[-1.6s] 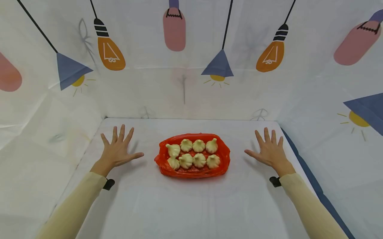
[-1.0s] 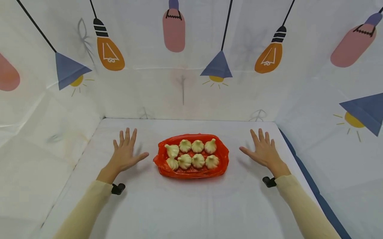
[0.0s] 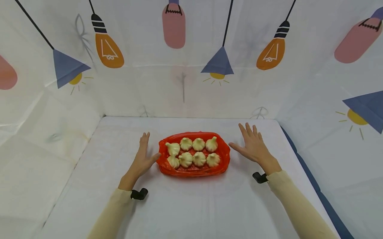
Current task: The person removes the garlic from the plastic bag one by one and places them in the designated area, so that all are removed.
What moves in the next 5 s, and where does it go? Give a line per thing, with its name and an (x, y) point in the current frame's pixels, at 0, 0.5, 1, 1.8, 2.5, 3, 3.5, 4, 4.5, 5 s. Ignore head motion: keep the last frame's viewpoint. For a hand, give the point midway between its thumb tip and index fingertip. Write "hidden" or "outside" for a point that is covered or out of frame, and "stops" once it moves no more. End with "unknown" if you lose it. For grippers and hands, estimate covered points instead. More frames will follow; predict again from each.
left hand: (154, 144) (161, 147) (167, 150) (167, 151) stops
right hand: (237, 135) (226, 131) (212, 132) (193, 135) (181, 146) (174, 149) (174, 148) (172, 151) (174, 150) (176, 149)

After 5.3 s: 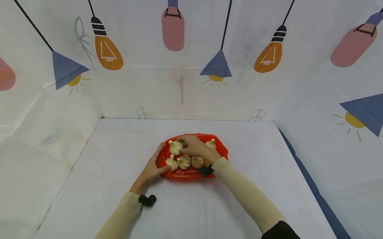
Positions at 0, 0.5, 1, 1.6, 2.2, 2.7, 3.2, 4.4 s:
white garlic bulb: (175, 147) (181, 144) (189, 138) (202, 134) (216, 130) (221, 127) (226, 132) (228, 139)
right hand: (177, 149) (183, 145) (192, 139) (205, 135) (220, 131) (225, 128) (231, 134) (233, 141)

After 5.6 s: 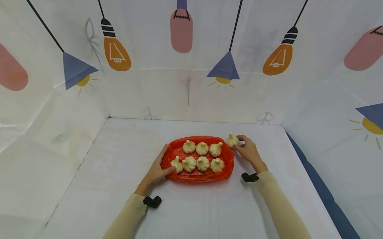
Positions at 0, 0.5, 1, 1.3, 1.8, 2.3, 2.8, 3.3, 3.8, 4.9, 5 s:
right hand: (237, 142) (238, 141) (234, 134) (228, 133) (215, 135) (199, 140) (187, 152) (182, 158) (177, 164) stops

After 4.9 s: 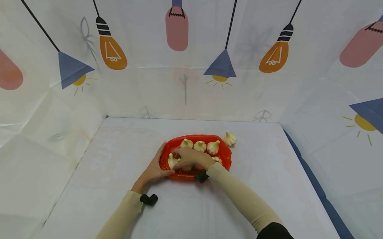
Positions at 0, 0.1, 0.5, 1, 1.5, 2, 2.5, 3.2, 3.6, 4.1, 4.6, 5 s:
white garlic bulb: (174, 162) (173, 161) (173, 160) (175, 154) (179, 148) (190, 139) (200, 135) (212, 131) (221, 130) (229, 132) (236, 135) (241, 138)
right hand: (172, 166) (172, 165) (173, 162) (176, 155) (181, 149) (193, 141) (203, 136) (216, 133) (225, 132) (234, 133) (241, 137) (245, 140)

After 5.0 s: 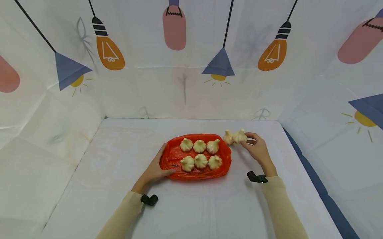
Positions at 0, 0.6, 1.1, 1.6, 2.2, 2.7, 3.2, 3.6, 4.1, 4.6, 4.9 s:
right hand: (245, 139) (248, 140) (248, 141) (248, 141) (248, 141) (249, 141) (249, 138) (241, 134) (228, 134) (211, 141) (201, 148)

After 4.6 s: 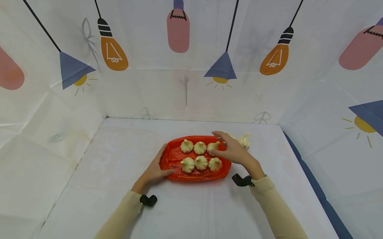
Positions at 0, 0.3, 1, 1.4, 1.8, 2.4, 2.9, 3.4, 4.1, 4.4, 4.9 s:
white garlic bulb: (187, 165) (187, 165) (187, 165) (187, 165) (187, 165) (187, 165) (187, 165) (187, 163) (189, 158) (190, 154) (197, 147)
right hand: (212, 143) (202, 149) (190, 158) (188, 161) (187, 162) (187, 166) (187, 166) (187, 163) (190, 158) (192, 154) (199, 148)

